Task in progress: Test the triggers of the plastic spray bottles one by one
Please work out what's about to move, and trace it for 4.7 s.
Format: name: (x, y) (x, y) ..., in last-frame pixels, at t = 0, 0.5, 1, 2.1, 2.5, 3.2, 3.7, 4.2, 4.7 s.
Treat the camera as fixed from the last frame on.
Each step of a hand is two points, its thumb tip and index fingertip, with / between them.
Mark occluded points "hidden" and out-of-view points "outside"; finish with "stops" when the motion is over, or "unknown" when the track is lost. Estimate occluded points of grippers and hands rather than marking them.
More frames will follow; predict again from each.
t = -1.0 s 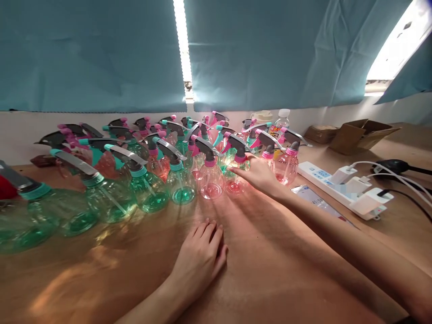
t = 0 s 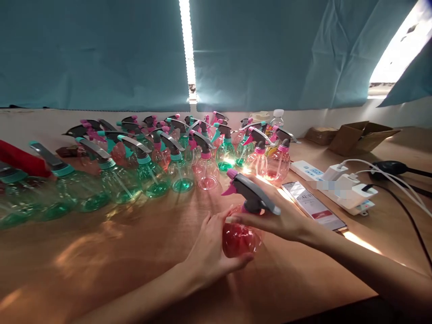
pink spray bottle with grey head: (246, 222) (243, 214) (235, 199) (239, 202) (239, 200) (240, 201) stops
left hand: (255, 258)/(241, 211) (240, 255)/(233, 213) (220, 235)/(219, 209) stops
right hand: (232, 218)/(232, 191) (229, 194)/(233, 189) (223, 185)/(220, 177) (233, 191)/(227, 171) (231, 191)/(219, 174) (232, 200)/(218, 180) (230, 197)/(221, 178) (235, 199)/(222, 182) (236, 200)/(227, 191)

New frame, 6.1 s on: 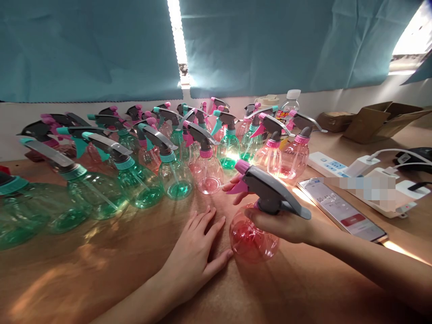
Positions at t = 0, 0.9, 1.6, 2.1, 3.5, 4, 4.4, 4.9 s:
right hand: (247, 212)/(223, 180) (246, 212)/(221, 178) (249, 214)/(224, 188) (252, 213)/(239, 202) (250, 206)/(236, 195) (250, 207)/(235, 193) (249, 209)/(232, 187) (248, 208)/(229, 187)

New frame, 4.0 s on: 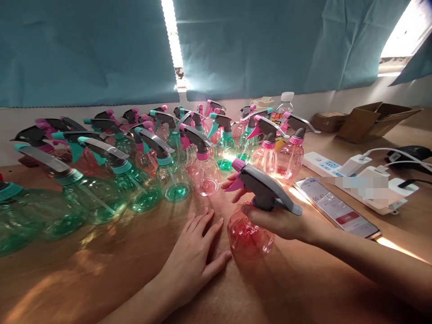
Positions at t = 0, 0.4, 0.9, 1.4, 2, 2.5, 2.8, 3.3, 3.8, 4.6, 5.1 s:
right hand: (247, 209)/(232, 195) (246, 210)/(228, 189) (245, 210)/(226, 189) (247, 211)/(241, 200) (248, 211)/(230, 187) (245, 211)/(228, 180) (246, 208)/(231, 188) (245, 209)/(228, 184) (242, 210)/(223, 179) (246, 207)/(232, 197) (247, 206)/(230, 193)

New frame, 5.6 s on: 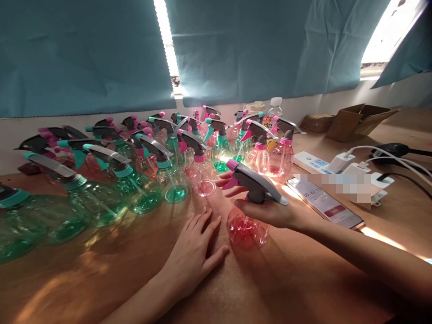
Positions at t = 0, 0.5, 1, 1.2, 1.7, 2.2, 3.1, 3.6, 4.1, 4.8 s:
pink spray bottle with grey head: (250, 208) (249, 209) (245, 191) (240, 176) (230, 163) (231, 153) stops
pink spray bottle with grey head: (259, 156) (259, 156) (259, 156) (259, 156) (259, 156) (259, 156) (267, 160) (267, 203) (250, 235) (249, 212)
left hand: (225, 247)/(222, 220) (226, 246)/(222, 220) (225, 246)/(221, 220) (224, 247)/(220, 221) (223, 246)/(221, 218) (221, 246)/(222, 217) (242, 222)/(243, 209) (270, 237)/(253, 192) (258, 271)/(245, 213) (232, 255)/(225, 217)
right hand: (233, 204)/(219, 178) (238, 220)/(230, 182) (243, 204)/(246, 182) (235, 184)/(243, 165) (224, 167)/(231, 153) (247, 168)/(247, 156) (261, 163)/(268, 153) (272, 214)/(266, 190) (228, 233)/(223, 199) (228, 194)/(244, 193)

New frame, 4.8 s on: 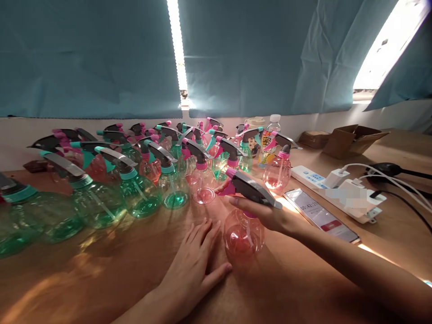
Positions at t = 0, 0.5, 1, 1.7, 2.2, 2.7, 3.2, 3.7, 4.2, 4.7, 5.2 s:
pink spray bottle with grey head: (246, 219) (247, 216) (246, 208) stops
right hand: (228, 201)/(242, 201) (229, 197)/(243, 202) (230, 193)/(224, 186) (235, 196)/(222, 180) (236, 198)/(220, 179) (238, 202)/(221, 184) (246, 200)/(249, 194) (240, 199)/(222, 184) (232, 198)/(222, 172) (230, 203)/(222, 170) (229, 201)/(223, 172)

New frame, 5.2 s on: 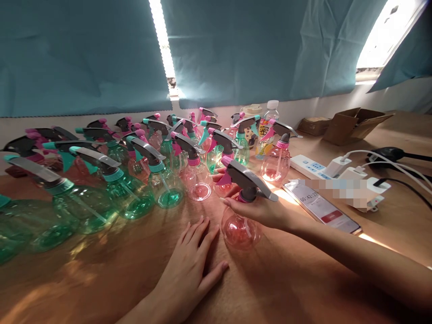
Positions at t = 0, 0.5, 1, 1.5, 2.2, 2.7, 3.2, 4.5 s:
right hand: (224, 200)/(216, 168) (227, 204)/(216, 179) (232, 203)/(226, 196) (238, 203)/(237, 197) (235, 202)/(224, 188) (230, 201)/(219, 189) (231, 202)/(229, 199) (233, 203)/(215, 187)

